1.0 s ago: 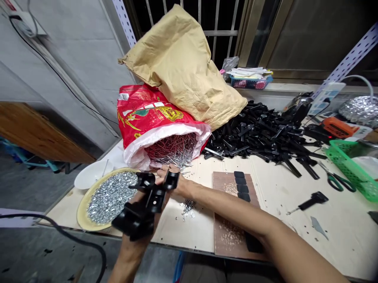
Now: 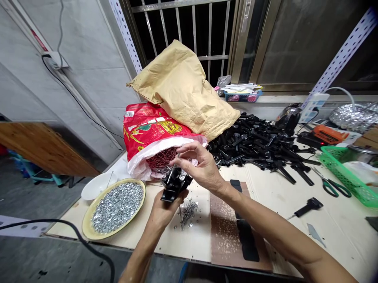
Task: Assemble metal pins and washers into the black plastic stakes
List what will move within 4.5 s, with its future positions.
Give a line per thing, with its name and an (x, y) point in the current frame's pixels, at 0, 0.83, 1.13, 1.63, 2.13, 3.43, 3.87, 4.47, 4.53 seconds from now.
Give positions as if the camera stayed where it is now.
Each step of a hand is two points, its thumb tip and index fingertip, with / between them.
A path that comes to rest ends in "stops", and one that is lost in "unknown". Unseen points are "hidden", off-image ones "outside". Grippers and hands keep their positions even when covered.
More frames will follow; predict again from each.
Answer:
bunch of black plastic stakes: (175, 184) (167, 180) (169, 179) (178, 179) (162, 175) (175, 176) (183, 180) (193, 168) (195, 166)
thin metal pin: hidden hidden (192, 157) (192, 165) hidden hidden hidden hidden hidden
thin metal pin: hidden hidden hidden hidden hidden (196, 148) (182, 168) hidden hidden
left hand: (187, 193)/(183, 194) (181, 188)/(177, 187) (184, 185)/(182, 188) (193, 187)/(189, 188) (180, 185)/(174, 181) (189, 179)/(185, 180) (202, 184)/(196, 180) (204, 175)/(202, 180) (203, 169)/(202, 178)
right hand: (177, 164)/(180, 154) (195, 174)/(192, 175) (204, 153)/(200, 152) (199, 162)/(193, 166) (192, 176)/(191, 179) (197, 154)/(192, 136) (183, 171)/(182, 159) (202, 168)/(192, 179) (202, 164)/(191, 173)

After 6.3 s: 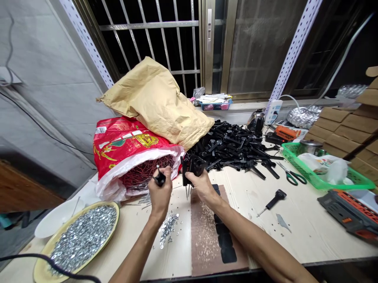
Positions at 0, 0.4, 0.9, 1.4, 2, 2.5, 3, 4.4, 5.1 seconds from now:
bunch of black plastic stakes: (193, 167) (190, 172) (179, 172) (175, 174) (207, 173) (209, 174) stops
black plastic stake with pin: hidden hidden hidden hidden hidden (222, 179) hidden (219, 193) (225, 195)
left hand: (173, 170)/(171, 173) (175, 171)/(177, 169) (183, 165)/(187, 168) (187, 174)/(183, 171) (214, 182)/(211, 170) (223, 181)/(221, 162) (203, 235)/(205, 203) (199, 187)/(197, 187) (207, 190)/(204, 189)
right hand: (186, 172)/(184, 168) (185, 175)/(183, 172) (175, 169)/(175, 176) (175, 182)/(173, 180) (224, 160)/(221, 155) (215, 159)/(212, 160) unknown

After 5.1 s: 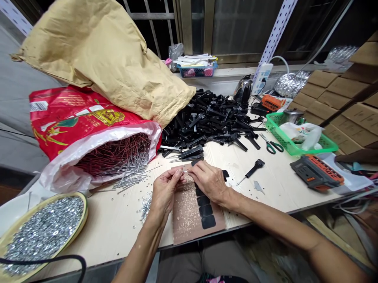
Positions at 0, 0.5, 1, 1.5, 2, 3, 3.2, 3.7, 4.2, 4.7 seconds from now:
black plastic stake with pin: (204, 174) (208, 174) (218, 175) (224, 175) (223, 177) (225, 178) (219, 176) (225, 171) (222, 165) (225, 175)
left hand: (183, 171)/(182, 170) (191, 174)/(190, 174) (200, 174)/(197, 173) (201, 173)/(196, 171) (199, 173)/(195, 172) (200, 173)/(197, 172) (199, 172)/(195, 171) (193, 173)/(194, 172) (192, 177)/(193, 169) (186, 176)/(185, 164)
right hand: (190, 173)/(191, 173) (199, 175)/(197, 174) (205, 176)/(203, 175) (206, 175)/(205, 175) (204, 176)/(204, 177) (206, 175)/(206, 178) (205, 174)/(205, 181) (206, 172)/(207, 172) (207, 176)/(208, 177) (210, 185)/(210, 189)

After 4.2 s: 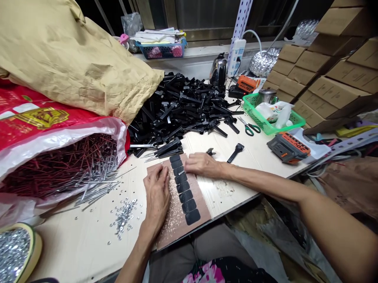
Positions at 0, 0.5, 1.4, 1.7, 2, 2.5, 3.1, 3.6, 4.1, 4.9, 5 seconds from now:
black plastic stake with pin: (198, 160) (200, 171) (206, 178) (236, 154) (236, 157) (237, 162) (238, 167) stops
black plastic stake with pin: hidden hidden hidden hidden hidden (170, 145) (183, 155) (190, 159) (193, 159) (198, 158) (198, 158)
left hand: (170, 176)/(171, 167) (163, 177)/(161, 163) (162, 176)/(161, 163) (161, 176)/(160, 164) (154, 176)/(154, 168) (131, 177)/(134, 173) (157, 160)/(159, 162) (160, 159)/(160, 159) (163, 159)/(163, 158) (169, 165)/(169, 165) (169, 166)/(169, 165)
right hand: (187, 172)/(189, 172) (190, 181)/(192, 184) (194, 181)/(196, 185) (216, 166)/(219, 167) (173, 155)/(174, 155) (157, 148)/(158, 149) (175, 155)/(174, 157) (175, 161)/(173, 161) (177, 161)/(176, 161) (183, 163)/(182, 165) (183, 163)/(182, 165)

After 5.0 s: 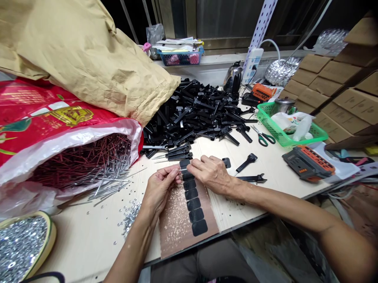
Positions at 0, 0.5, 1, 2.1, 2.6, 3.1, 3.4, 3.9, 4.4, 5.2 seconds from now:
black plastic stake with pin: (210, 165) (210, 166) (211, 167) (208, 171) (201, 174) (210, 170) (209, 173) (209, 174) (208, 174) (206, 172)
left hand: (180, 170)/(179, 169) (182, 167)/(180, 165) (182, 167)/(181, 165) (178, 168)/(178, 170) (180, 169)/(178, 171) (179, 170)/(178, 174) (179, 171)/(178, 173) (181, 172)/(181, 176) (181, 173)/(182, 174) (179, 170)/(178, 170)
right hand: (194, 169)/(193, 171) (193, 168)/(192, 169) (192, 168)/(192, 169) (188, 171)/(189, 174) (186, 172)/(189, 176) (191, 171)/(191, 174) (187, 173)/(190, 173) (190, 175)/(190, 175) (192, 173)/(192, 173) (196, 171)/(196, 177)

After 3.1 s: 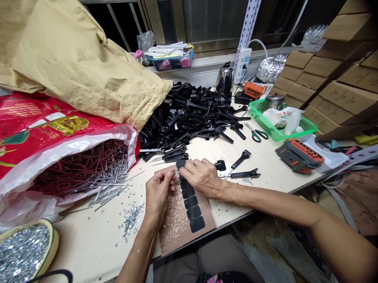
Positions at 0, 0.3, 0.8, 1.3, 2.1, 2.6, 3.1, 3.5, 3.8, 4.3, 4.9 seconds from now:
left hand: (174, 171)/(174, 175) (174, 171)/(174, 174) (176, 173)/(176, 177) (176, 173)/(177, 174) (173, 171)/(174, 170) (178, 169)/(178, 168) (179, 170)/(178, 168) (180, 170)/(179, 169) (178, 171)/(178, 169) (177, 169)/(179, 172) (178, 171)/(177, 173)

